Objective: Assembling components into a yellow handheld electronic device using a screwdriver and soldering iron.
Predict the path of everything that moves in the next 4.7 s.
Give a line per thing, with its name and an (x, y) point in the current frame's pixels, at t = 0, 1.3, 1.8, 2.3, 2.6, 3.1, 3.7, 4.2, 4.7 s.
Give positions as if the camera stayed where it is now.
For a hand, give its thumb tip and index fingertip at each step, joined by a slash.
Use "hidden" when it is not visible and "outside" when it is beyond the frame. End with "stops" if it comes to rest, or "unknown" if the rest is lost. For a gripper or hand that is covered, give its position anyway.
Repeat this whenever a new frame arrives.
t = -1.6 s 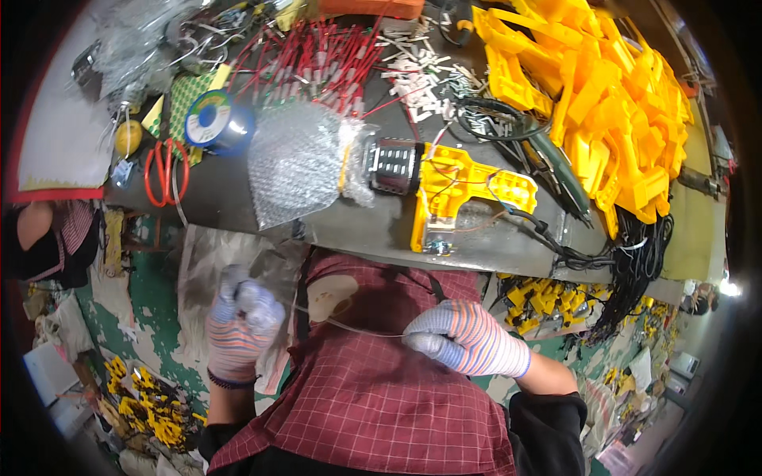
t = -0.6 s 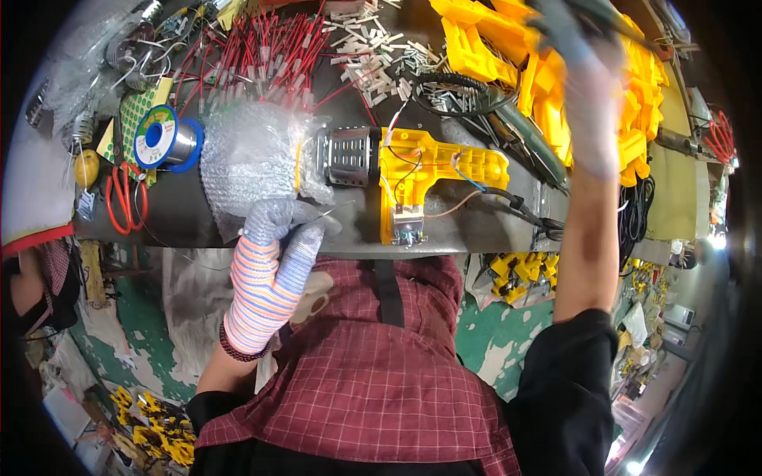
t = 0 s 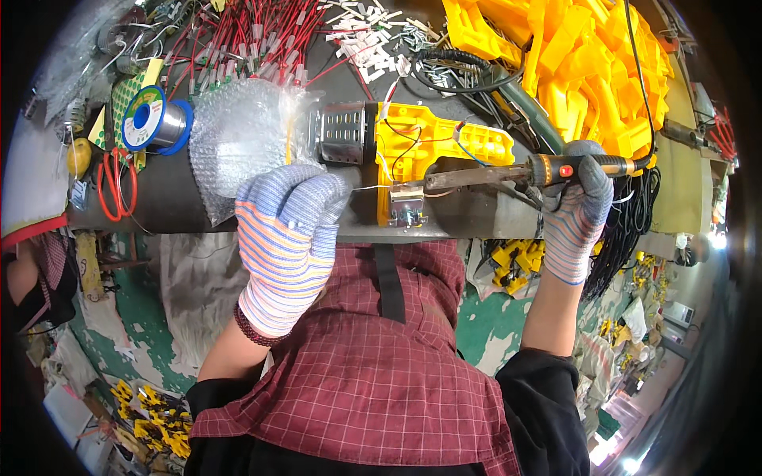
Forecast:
strand of solder wire: (367, 188) (387, 187) (393, 187) (399, 187) (399, 186) hidden hidden hidden hidden
left hand: (325, 196)/(326, 187) (348, 205)/(364, 182) (351, 203)/(370, 185) (361, 204)/(379, 183) (363, 201)/(378, 183) (338, 113)/(338, 94) (382, 140)/(398, 135) (381, 170)/(394, 158) (382, 168)/(398, 156)
right hand: (587, 169)/(582, 150) (588, 165)/(584, 150) (590, 163)/(580, 151) (577, 179)/(581, 157) (588, 177)/(583, 155) (578, 166)/(576, 149) (578, 176)/(579, 157) (573, 194)/(586, 164) (587, 188)/(586, 165)

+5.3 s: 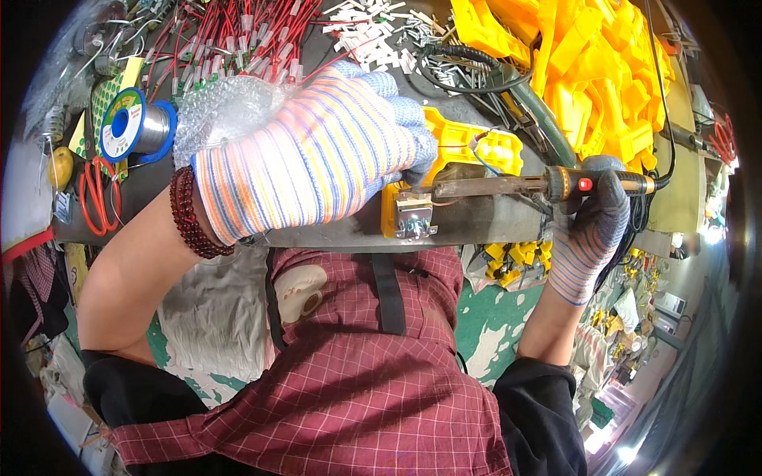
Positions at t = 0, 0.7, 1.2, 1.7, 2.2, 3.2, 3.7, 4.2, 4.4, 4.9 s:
strand of solder wire: hidden hidden hidden hidden hidden hidden (360, 158) (358, 162) (347, 168) (374, 200)
left hand: (384, 175)/(400, 161) (380, 177)/(398, 160) (387, 178)/(403, 165) (388, 181)/(400, 169) (381, 183)/(403, 169) (376, 163)/(379, 134) (325, 183)/(302, 154) (329, 183)/(321, 167) (320, 182)/(315, 173) (348, 214)/(353, 198)
right hand: (608, 182)/(601, 163) (613, 184)/(612, 171) (613, 185)/(605, 172) (599, 178)/(594, 166) (607, 185)/(595, 162) (570, 190)/(595, 164) (599, 174)/(594, 156) (600, 174)/(591, 157) stops

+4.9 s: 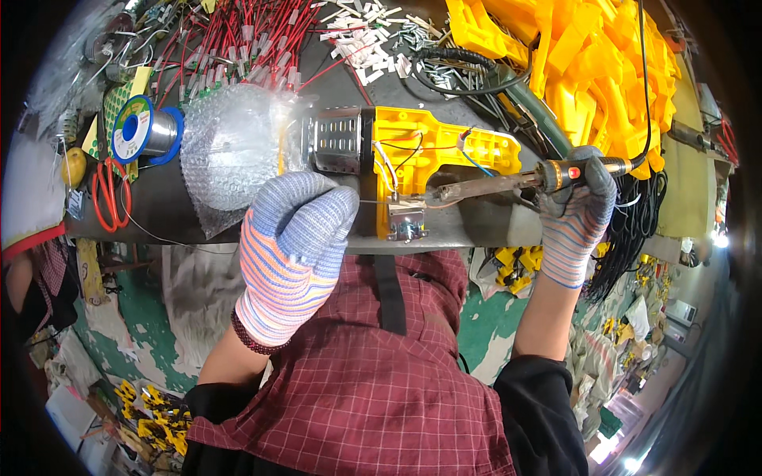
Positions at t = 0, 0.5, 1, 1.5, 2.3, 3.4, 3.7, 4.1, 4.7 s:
soldering iron with black and orange handle: (549, 176) (549, 176) (551, 176) (550, 176) (545, 178) (563, 184) (558, 182) (550, 179) (627, 164)
strand of solder wire: (367, 201) (373, 198) (380, 194) (383, 198) hidden hidden hidden hidden hidden
left hand: (342, 214)/(345, 199) (337, 209)/(347, 194) (354, 203)/(356, 191) (346, 218)/(358, 198) (445, 148)/(453, 124) (415, 179)/(431, 163) (417, 180)/(431, 158) (416, 192)/(426, 168) (418, 190)/(434, 165)
right hand: (597, 171)/(587, 156) (598, 170)/(587, 156) (594, 170)/(587, 157) (597, 170)/(588, 156) (591, 170)/(585, 158) (608, 183)/(603, 169) (602, 178)/(600, 164) (595, 171)/(585, 158) (660, 155)/(650, 143)

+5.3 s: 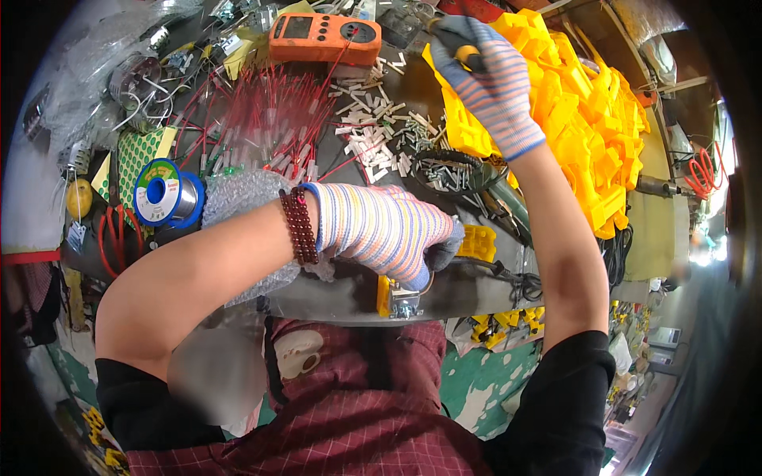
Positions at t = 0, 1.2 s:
soldering iron with black and orange handle: (458, 45) (394, 48)
right hand: (433, 50)/(439, 30) (416, 46)/(412, 31)

